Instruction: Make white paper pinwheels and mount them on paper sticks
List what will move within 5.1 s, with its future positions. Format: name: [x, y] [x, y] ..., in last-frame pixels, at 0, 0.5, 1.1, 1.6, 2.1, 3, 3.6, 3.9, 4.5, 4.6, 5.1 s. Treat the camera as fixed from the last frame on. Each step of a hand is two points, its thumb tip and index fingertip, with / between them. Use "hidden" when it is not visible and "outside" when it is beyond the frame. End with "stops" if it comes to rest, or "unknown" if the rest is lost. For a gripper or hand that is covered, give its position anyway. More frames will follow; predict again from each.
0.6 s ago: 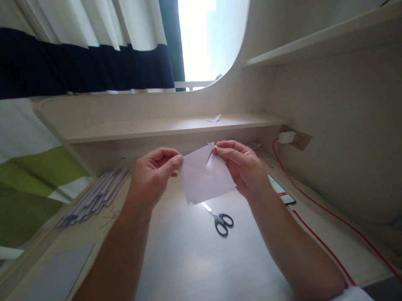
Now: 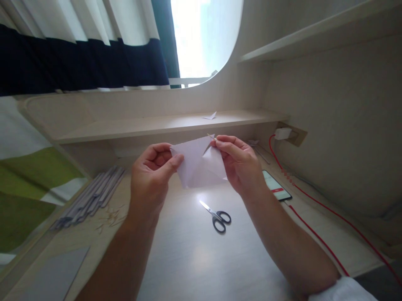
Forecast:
white paper pinwheel sheet: [200, 163] [190, 162] [191, 172] [192, 176] [192, 179] [184, 194] [189, 203] [190, 192] [198, 186] [200, 184] [199, 181]
small wooden toothpick: [211, 138] [200, 148] [195, 157] [195, 160] [196, 162] [195, 171] [193, 175] [194, 168] [198, 169] [199, 168] [196, 166]
left hand: [184, 155]/[173, 149] [178, 152]/[179, 151] [179, 160]/[184, 157] [184, 162]/[190, 159] [185, 164]/[192, 161] [185, 173]/[188, 176] [187, 175]/[187, 179] [190, 171]/[190, 171] [199, 172]/[195, 171] [200, 171]/[195, 169] [197, 168]/[194, 165]
right hand: [215, 142]/[220, 138] [206, 149]/[209, 147] [201, 157]/[201, 156] [203, 160]/[200, 159] [205, 162]/[201, 159] [202, 169]/[200, 170] [197, 173]/[197, 173] [197, 168]/[197, 167] [200, 169]/[201, 166] [200, 168]/[201, 165] [197, 166]/[198, 164]

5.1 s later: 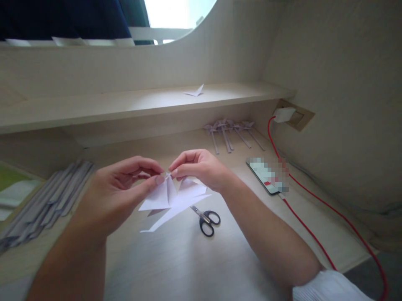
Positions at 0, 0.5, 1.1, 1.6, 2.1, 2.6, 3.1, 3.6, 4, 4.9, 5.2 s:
white paper pinwheel sheet: [171, 199] [172, 202] [161, 198] [173, 162] [161, 181] [161, 190] [162, 207] [153, 238] [149, 254] [146, 190] [147, 190]
small wooden toothpick: [168, 175] [164, 181] [166, 166] [192, 139] [166, 161] [165, 167] [162, 181] [157, 209] [158, 201] [160, 183] [161, 181]
left hand: [168, 180]/[164, 174] [162, 181]/[158, 179] [131, 158]/[127, 159] [157, 166]/[152, 159] [147, 166]/[150, 165] [151, 171]/[155, 168] [155, 181]/[161, 183] [157, 202]/[160, 205] [158, 213]/[161, 208] [139, 174]/[138, 166] [137, 179]/[142, 160]
right hand: [170, 175]/[172, 170] [166, 184]/[168, 178] [170, 167]/[172, 163] [195, 143]/[199, 140] [170, 162]/[173, 159] [167, 166]/[171, 164] [163, 183]/[166, 181] [160, 214]/[161, 212] [161, 231]/[146, 226] [162, 193]/[165, 185] [160, 193]/[165, 183]

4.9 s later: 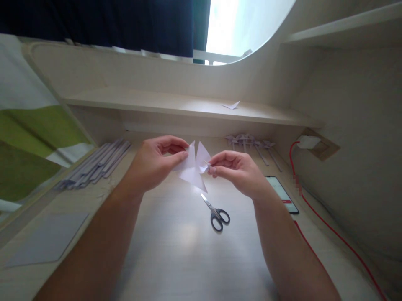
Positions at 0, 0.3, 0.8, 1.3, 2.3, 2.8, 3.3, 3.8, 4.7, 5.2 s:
white paper pinwheel sheet: [194, 166] [195, 167] [197, 161] [197, 169] [199, 172] [199, 174] [200, 173] [198, 175] stops
left hand: [192, 154]/[191, 148] [190, 157]/[195, 145] [194, 156]/[198, 149] [192, 157]/[201, 158] [200, 161]/[206, 162] [202, 160]/[207, 162] [201, 162]/[208, 162] [199, 162]/[209, 162] [200, 164]/[211, 167] [199, 164]/[201, 162]

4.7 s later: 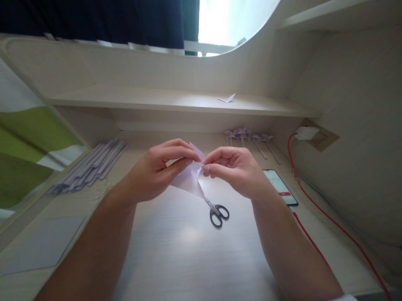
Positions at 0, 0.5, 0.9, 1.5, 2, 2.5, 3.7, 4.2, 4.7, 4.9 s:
left hand: [193, 161]/[204, 163] [192, 160]/[193, 158] [189, 158]/[191, 155] [192, 159]/[192, 157] [191, 160]/[192, 160] [193, 164]/[194, 160] [194, 166]/[198, 166] [195, 167]/[200, 168] [189, 167]/[199, 165] [190, 169]/[198, 168]
right hand: [200, 171]/[203, 167] [199, 171]/[202, 167] [200, 168]/[203, 166] [200, 169]/[203, 167] [199, 170]/[202, 168] [199, 172]/[200, 168] [199, 171]/[204, 166] [197, 171]/[202, 165] [198, 174]/[197, 167] [198, 177]/[194, 172]

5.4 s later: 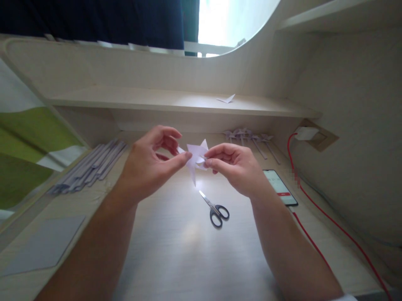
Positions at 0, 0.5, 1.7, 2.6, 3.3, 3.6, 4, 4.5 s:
left hand: [191, 155]/[182, 137] [189, 154]/[192, 152] [193, 157]/[200, 157] [193, 160]/[199, 157] [195, 161]/[200, 159] [195, 162]/[201, 160] [196, 163]/[202, 161] [195, 163]/[203, 162]

